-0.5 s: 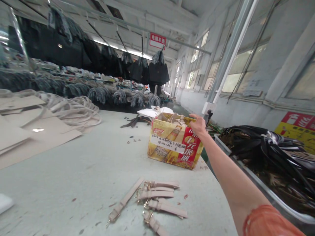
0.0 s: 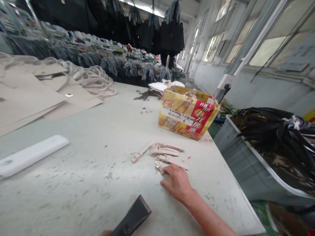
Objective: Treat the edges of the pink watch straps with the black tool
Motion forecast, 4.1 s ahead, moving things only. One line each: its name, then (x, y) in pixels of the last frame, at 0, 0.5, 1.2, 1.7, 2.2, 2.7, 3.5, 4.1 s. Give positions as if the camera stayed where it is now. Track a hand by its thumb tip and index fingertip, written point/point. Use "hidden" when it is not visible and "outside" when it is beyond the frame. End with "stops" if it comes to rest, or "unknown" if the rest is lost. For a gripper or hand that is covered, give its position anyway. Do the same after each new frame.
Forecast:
black edge-treating tool: hidden (115, 232) outside outside (121, 226) (121, 232) (136, 221) (116, 222)
pink watch strap: (164, 168) (154, 200) (153, 206) (151, 207) (156, 207) (154, 209) (157, 205) (152, 206)
right hand: (165, 182)/(161, 176) (155, 201)/(150, 199) (148, 210)/(139, 212) (148, 211)/(134, 204) (148, 213)/(144, 206) (150, 214)/(146, 212) (157, 209)/(148, 186) (152, 211)/(149, 208)

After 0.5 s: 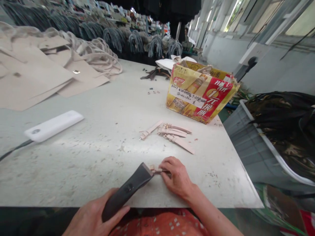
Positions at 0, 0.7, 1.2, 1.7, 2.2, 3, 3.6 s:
black edge-treating tool: (128, 190) (126, 194) (122, 196) (133, 186) (133, 190) (145, 184) (129, 183)
pink watch strap: (160, 170) (159, 175) (157, 176) (162, 176) (160, 177) (163, 175) (158, 175)
left hand: (124, 201)/(123, 200) (122, 207)/(121, 203) (118, 212)/(117, 205) (126, 200)/(124, 202) (122, 204)/(122, 207) (133, 197)/(132, 198) (122, 194)/(119, 194)
right hand: (161, 172)/(156, 169) (154, 177)/(147, 178) (154, 179)/(143, 172) (155, 180)/(152, 175) (157, 181)/(153, 179) (162, 178)/(154, 160) (158, 179)/(156, 177)

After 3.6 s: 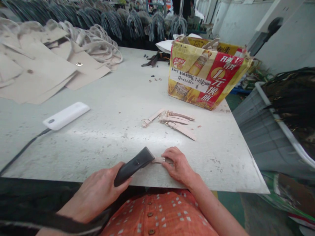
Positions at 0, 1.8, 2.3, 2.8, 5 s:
black edge-treating tool: (134, 166) (141, 177) (148, 168) (149, 168) (128, 162)
pink watch strap: (160, 160) (167, 164) (171, 163) (170, 163) (227, 148)
left hand: (128, 175)/(126, 175) (130, 188)/(130, 191) (136, 179)/(135, 179) (138, 178)/(138, 179) (124, 172)/(122, 172)
right hand: (161, 163)/(158, 161) (161, 169)/(156, 160) (168, 170)/(154, 152) (167, 171)/(154, 149) (197, 136)/(194, 130)

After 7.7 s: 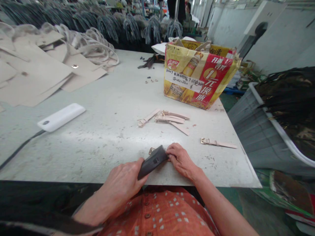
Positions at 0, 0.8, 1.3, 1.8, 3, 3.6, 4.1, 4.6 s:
black edge-treating tool: (152, 162) (148, 156) (150, 160) (132, 162) (133, 169) (135, 165) (133, 167) (134, 164)
pink watch strap: (166, 156) (166, 155) (166, 155) (158, 160) stops
left hand: (143, 173)/(143, 170) (139, 167)/(139, 164) (140, 171)/(140, 168) (127, 174)/(124, 173) (124, 181)/(123, 184) (125, 176)/(124, 176) (121, 177)/(122, 175) (124, 175)/(124, 174)
right hand: (168, 157)/(164, 161) (167, 156)/(164, 158) (167, 156)/(163, 159) (165, 159)/(160, 163) (160, 159)/(158, 163) (160, 162)/(156, 161) stops

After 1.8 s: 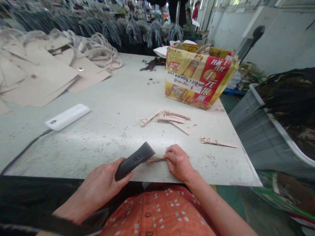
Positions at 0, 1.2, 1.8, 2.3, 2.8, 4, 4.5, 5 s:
black edge-treating tool: (135, 161) (136, 167) (137, 163) (135, 165) (136, 162) (141, 171) (144, 168) (148, 165)
pink watch strap: (159, 159) (159, 158) (159, 157) (158, 158) (158, 159) (166, 162) (168, 162) (170, 160)
left hand: (130, 172)/(127, 171) (127, 178)/(126, 181) (128, 174)/(127, 174) (124, 175)/(125, 173) (127, 172)/(126, 172) (129, 179)/(128, 184) (133, 178)/(133, 179) unknown
right hand: (167, 158)/(162, 162) (162, 158)/(160, 161) (161, 160)/(157, 159) (161, 158)/(157, 157) (160, 158)/(156, 159) (163, 168)/(158, 159) (166, 170)/(158, 147) (166, 168)/(159, 146)

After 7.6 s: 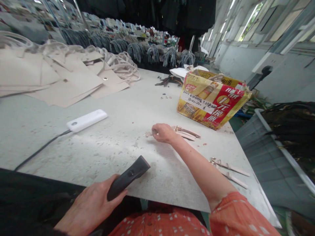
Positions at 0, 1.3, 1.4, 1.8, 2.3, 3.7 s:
black edge-treating tool: (129, 177) (141, 179) (142, 180) (150, 180) (149, 181) (147, 180)
pink watch strap: (153, 132) (171, 176) (170, 175) (173, 175) stops
right hand: (142, 137)/(144, 127) (167, 178)/(166, 178) (167, 178)/(166, 178) (168, 179)/(165, 178) (169, 178)/(165, 178) (170, 182)/(164, 165)

